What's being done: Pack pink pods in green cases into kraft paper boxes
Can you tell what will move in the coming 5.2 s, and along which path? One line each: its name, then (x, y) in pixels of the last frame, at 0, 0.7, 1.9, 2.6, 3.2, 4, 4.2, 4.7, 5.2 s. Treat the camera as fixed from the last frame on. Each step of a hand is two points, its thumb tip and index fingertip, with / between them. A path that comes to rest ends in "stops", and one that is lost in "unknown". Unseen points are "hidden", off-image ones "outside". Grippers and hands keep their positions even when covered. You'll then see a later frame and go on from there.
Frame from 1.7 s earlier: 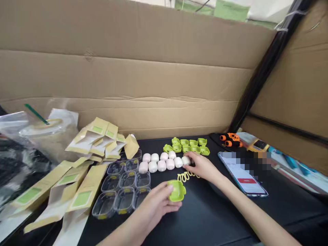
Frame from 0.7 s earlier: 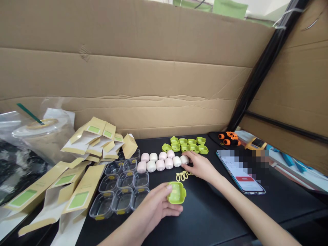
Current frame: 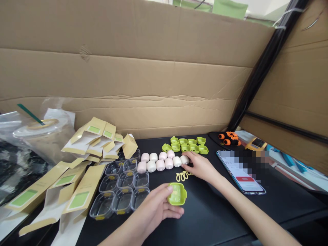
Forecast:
green case lid with yellow loop: (177, 194) (177, 194) (166, 190) (167, 195) (169, 198) (163, 193) (163, 194) (165, 199) (168, 188)
white pod: (184, 160) (185, 160) (171, 187) (174, 190) (174, 194) (171, 190) (170, 192) (173, 197) (169, 187)
left hand: (175, 185)/(178, 189) (175, 185)/(178, 189) (165, 179)/(175, 182) (168, 185)/(178, 184) (171, 191)/(174, 190) (181, 203)/(176, 180) (180, 203)/(176, 185) (181, 205)/(178, 192) (179, 197)/(171, 173)
right hand: (184, 164)/(182, 157) (184, 165)/(182, 158) (180, 192)/(165, 182) (174, 193)/(164, 184) (174, 197)/(164, 189) (180, 199)/(177, 185) (182, 199)/(179, 189) (185, 201)/(177, 197) (180, 201)/(177, 182)

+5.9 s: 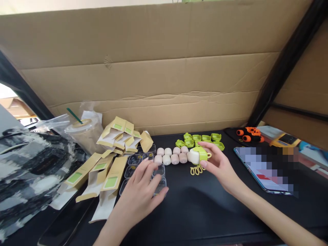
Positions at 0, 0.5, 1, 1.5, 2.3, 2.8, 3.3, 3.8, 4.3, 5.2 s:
green case lid with yellow loop: (200, 155) (190, 165) (192, 174) (188, 183) (187, 187) (192, 180) (192, 180) (191, 179) (194, 175) hidden
white pod: (193, 156) (185, 168) (188, 180) hidden hidden hidden hidden hidden hidden hidden
clear plastic case base: (159, 184) (190, 196) (188, 189) (184, 191) (186, 195) (190, 188) (190, 188) (189, 188) hidden hidden
kraft paper box with green label: (115, 130) (115, 130) (115, 130) (115, 130) (115, 130) (115, 130) (116, 126) (146, 116) (177, 165) (183, 164)
left hand: (163, 187)/(164, 183) (189, 210)/(193, 211) (191, 200)/(182, 177) (191, 198)/(186, 179) (188, 202)/(184, 175) (158, 154)/(160, 141) (127, 117)/(124, 112) (142, 113)/(142, 105) (172, 155)/(172, 148) (183, 176)/(173, 150)
right hand: (199, 160)/(198, 145) (191, 173)/(188, 157) (195, 185)/(188, 167) (192, 192)/(182, 177) (192, 200)/(181, 184) (200, 189)/(187, 177) (199, 188)/(186, 176) (197, 187)/(186, 175) (198, 183)/(187, 171) (193, 195)/(190, 179)

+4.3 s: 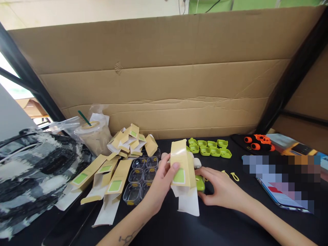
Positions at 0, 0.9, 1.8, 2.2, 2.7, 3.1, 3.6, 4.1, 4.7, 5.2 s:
green case lid with yellow loop: (200, 183) hidden (199, 193) (199, 193) (199, 193) (199, 193) (199, 193) (198, 179) (206, 169) (202, 182)
white pod: hidden hidden hidden hidden hidden hidden hidden hidden (198, 169) (194, 183)
clear plastic case base: hidden hidden (198, 196) (198, 196) (198, 196) (198, 196) (198, 196) (198, 183) (197, 169) (194, 184)
kraft paper box with green label: (183, 172) (189, 170) (188, 167) (189, 167) (190, 170) (191, 173) (187, 173) (203, 200) (205, 199) (200, 198)
left hand: (179, 161)/(178, 154) (190, 184)/(179, 156) (187, 176)/(180, 159) (188, 178)/(181, 161) (194, 188)/(183, 164) (195, 192)/(184, 168) (189, 184)/(171, 154) (201, 227)/(194, 188) (204, 218)/(196, 192) (193, 203)/(188, 184)
right hand: (204, 192)/(193, 178) (200, 205)/(197, 188) (202, 186)/(198, 185) (202, 186)/(199, 183) (202, 186)/(202, 182) (203, 186)/(204, 184) (200, 195)/(201, 174) (201, 193)/(196, 183) (205, 179)/(201, 157) (203, 193)/(194, 173)

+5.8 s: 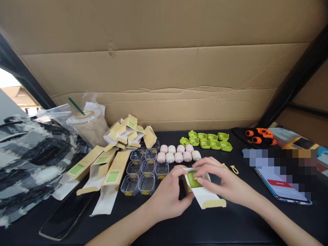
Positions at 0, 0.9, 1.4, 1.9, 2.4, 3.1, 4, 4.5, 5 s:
kraft paper box with green label: (199, 190) (198, 179) (197, 181) (196, 182) (197, 181) (189, 136) (172, 131) stops
green case lid: (205, 143) (205, 143) (205, 143) (205, 143) (205, 143) hidden hidden (204, 144) (197, 155)
left hand: (191, 194)/(190, 175) (192, 193)/(193, 177) (192, 192)/(187, 168) (191, 192)/(195, 172) (191, 192)/(193, 173) (185, 201)/(193, 190) (190, 204)/(199, 203) (192, 206)/(199, 207) (196, 190)/(193, 173)
right hand: (199, 182)/(194, 179) (209, 170)/(198, 158) (199, 164)/(193, 169) (197, 166)/(193, 168) (198, 167)/(193, 168) (187, 141)/(185, 126) (177, 136)/(175, 127) (206, 142)/(204, 140) (202, 151)/(202, 157)

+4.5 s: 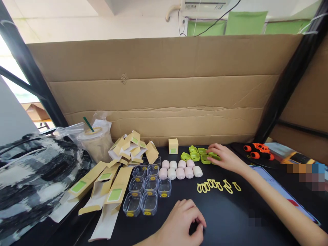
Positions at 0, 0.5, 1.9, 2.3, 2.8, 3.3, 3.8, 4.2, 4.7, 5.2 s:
green case lid: (206, 159) (199, 170) (191, 190) (192, 186) (192, 189) (191, 183) (194, 192) (194, 195) (195, 193) (194, 190)
yellow loop strap: (199, 188) (199, 188) (192, 187) (192, 187) (193, 189) (194, 191) (194, 193) (195, 195) (193, 192) (193, 190)
left hand: (197, 228)/(205, 229) (200, 207)/(196, 189) (186, 184)/(190, 180) (186, 185)/(193, 185) (191, 187)/(195, 188) (191, 187)/(193, 182) (196, 192)/(188, 192) (195, 197)/(188, 196) (193, 195)/(192, 199) (189, 193)/(190, 200)
right hand: (207, 157)/(205, 155) (203, 166)/(204, 172) (194, 186)/(193, 185) (194, 185)/(193, 189) (195, 187)/(197, 196) (196, 184)/(193, 190) (200, 193)/(196, 184) (196, 205)/(191, 182) (197, 206)/(190, 179) (193, 200)/(190, 181)

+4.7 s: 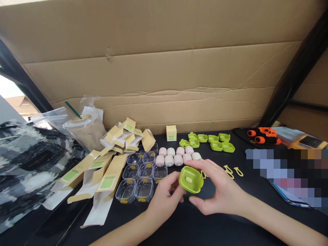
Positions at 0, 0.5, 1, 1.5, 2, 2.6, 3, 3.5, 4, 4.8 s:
green case lid: (191, 180) (191, 176) (193, 172) (188, 179) (185, 182) (183, 184) (183, 185) (186, 188) (188, 190) (190, 196)
yellow loop strap: (189, 180) (189, 177) (191, 173) (188, 179) (185, 182) hidden hidden hidden hidden hidden
white pod: (196, 156) (196, 156) (196, 156) (196, 156) (198, 158) (186, 178) (184, 180) (186, 183) (186, 185) (189, 191)
left hand: (190, 182)/(188, 186) (186, 180)/(187, 187) (185, 177)/(184, 172) (179, 169)/(197, 182) (176, 174)/(193, 185) (174, 169)/(192, 177) (179, 172)/(195, 187) (180, 173)/(194, 187) (180, 175)/(194, 197) (185, 177)/(200, 189)
right hand: (194, 193)/(185, 166) (190, 187)/(186, 168) (191, 183)/(187, 163) (195, 171)/(189, 153) (198, 162)/(199, 157) (197, 184)/(185, 169) (197, 186)/(180, 174) (186, 190)/(181, 176) (186, 192)/(180, 180) (192, 196)/(183, 191)

